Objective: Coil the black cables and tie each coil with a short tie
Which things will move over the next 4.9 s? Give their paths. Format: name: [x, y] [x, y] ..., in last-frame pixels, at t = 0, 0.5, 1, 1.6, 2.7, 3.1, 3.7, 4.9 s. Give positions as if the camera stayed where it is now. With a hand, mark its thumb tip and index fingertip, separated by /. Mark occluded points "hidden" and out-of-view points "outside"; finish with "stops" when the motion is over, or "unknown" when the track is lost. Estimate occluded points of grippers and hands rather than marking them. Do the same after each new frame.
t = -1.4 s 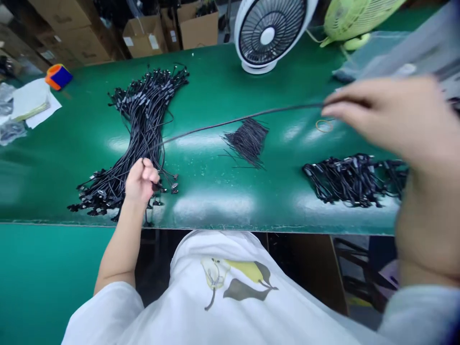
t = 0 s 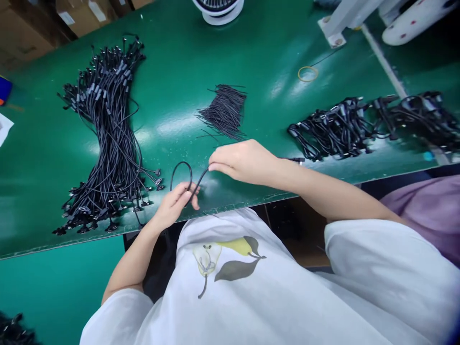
black cable: [201, 176] [190, 151] [241, 123] [201, 176] [167, 163] [169, 163] [190, 181] [201, 205]
left hand: [191, 189]/[197, 187] [142, 169]/[152, 172] [155, 190]/[160, 197] [193, 194]/[201, 198] [146, 173]/[155, 169] [152, 172]/[159, 168] [189, 186]/[196, 189] [208, 202]/[212, 210]
right hand: [211, 170]/[212, 170] [234, 146]/[232, 148] [315, 95]/[311, 91] [220, 148]/[219, 149] [240, 162]/[235, 162] [236, 165]/[234, 165] [196, 189]/[201, 192] [188, 168]/[191, 182]

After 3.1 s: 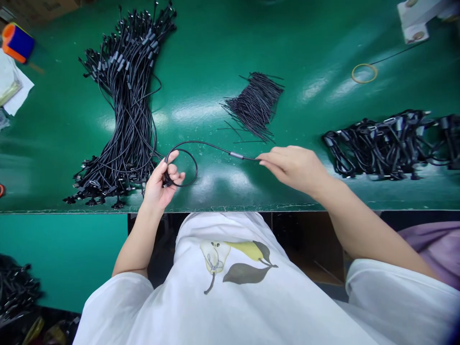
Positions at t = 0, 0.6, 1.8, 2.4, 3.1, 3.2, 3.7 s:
black cable: [187, 150] [207, 174] [214, 200] [223, 195] [232, 191] [231, 193] [211, 176]
left hand: [168, 158]/[175, 154] [207, 180]/[212, 184] [222, 199]/[223, 208] [226, 191]/[228, 195] [233, 189]/[230, 199] [235, 191]/[231, 202] [216, 175]/[218, 182]
right hand: [259, 165]/[256, 164] [213, 184]/[218, 187] [208, 160]/[208, 175] [215, 152]/[213, 161] [235, 154]/[225, 164] [230, 162]/[218, 171] [280, 118]/[279, 122]

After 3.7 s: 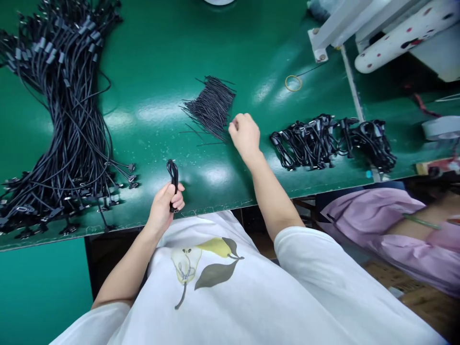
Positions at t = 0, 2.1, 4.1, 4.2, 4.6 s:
black cable: [173, 184] hidden [189, 206] [194, 199] [189, 181]

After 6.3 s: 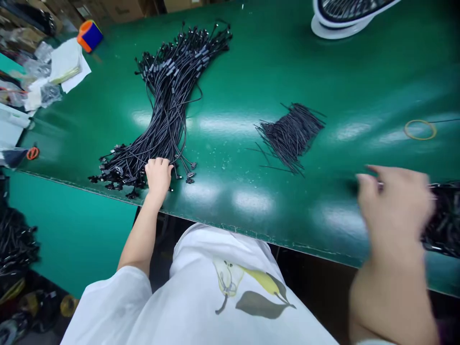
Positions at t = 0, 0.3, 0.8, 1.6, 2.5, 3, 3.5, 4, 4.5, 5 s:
black cable: hidden [166, 154] [138, 131] [208, 169] [220, 177] [209, 166] [227, 188] [227, 200] [240, 217] [251, 217]
left hand: [170, 165]/[168, 162] [165, 159]/[168, 159] [123, 143]/[129, 141] [177, 174]/[177, 184] [194, 186]/[199, 193] [190, 167]/[199, 167] [224, 188]/[223, 200] [237, 216]/[231, 212] [243, 210]/[246, 224] [257, 217]/[254, 223]
right hand: [333, 179]/[322, 168] [206, 162]/[195, 146] [163, 151]/[153, 136] [253, 195]/[248, 197] [282, 165]/[276, 162] [265, 211]/[261, 211] [247, 174]/[240, 183] [226, 191]/[230, 190] [245, 176]/[236, 189] [261, 176]/[254, 189]

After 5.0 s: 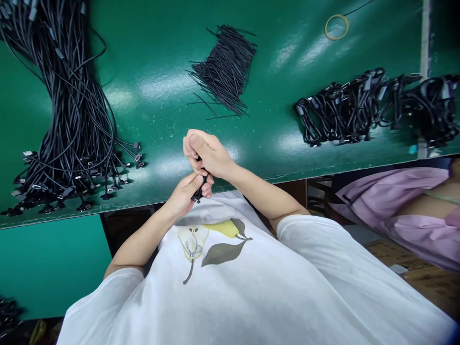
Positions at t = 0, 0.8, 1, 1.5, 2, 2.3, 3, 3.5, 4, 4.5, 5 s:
black cable: [201, 180] [208, 170] [189, 159] [187, 153] [186, 148] [187, 151] [181, 153] [181, 174] [177, 160] [178, 162] [183, 166]
short black twist tie: hidden hidden hidden [237, 94] [185, 155] [180, 159] [180, 156] [180, 173] [179, 169] [178, 165] [183, 168]
left hand: [207, 176]/[210, 183] [210, 169]/[209, 179] [199, 163]/[201, 170] [193, 156]/[196, 152] [186, 155]/[190, 148] [188, 163]/[189, 169] [182, 153]/[183, 157] [172, 157]/[184, 152] [172, 159]/[185, 164] [184, 173]/[184, 157] [200, 179]/[196, 164]
right hand: [189, 132]/[195, 150] [202, 132]/[200, 153] [224, 89]/[223, 98] [235, 94]/[231, 99] [190, 163]/[194, 166] [187, 170]/[184, 172] [186, 159]/[189, 159] [184, 167]/[189, 172] [183, 160]/[188, 169] [185, 169]/[187, 175] [186, 160]/[168, 136]

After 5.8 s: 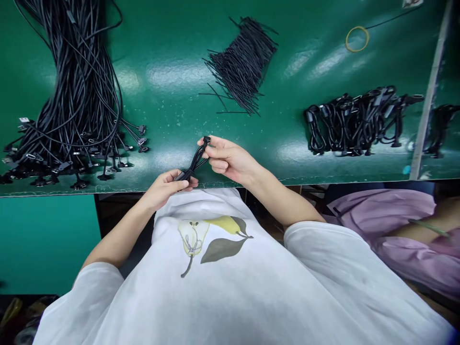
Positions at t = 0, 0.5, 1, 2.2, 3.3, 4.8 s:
black cable: [195, 162] [194, 168] [195, 171] [196, 161] [207, 155] [313, 108]
left hand: [190, 183]/[191, 180] [175, 188]/[180, 197] [157, 184]/[180, 200] [191, 154]/[195, 176] [204, 159]/[209, 149] [118, 128]/[113, 122]
right hand: [201, 151]/[200, 145] [208, 143]/[216, 143] [212, 127]/[206, 141] [211, 134]/[201, 138] [219, 162]/[213, 144] [300, 102]/[300, 88]

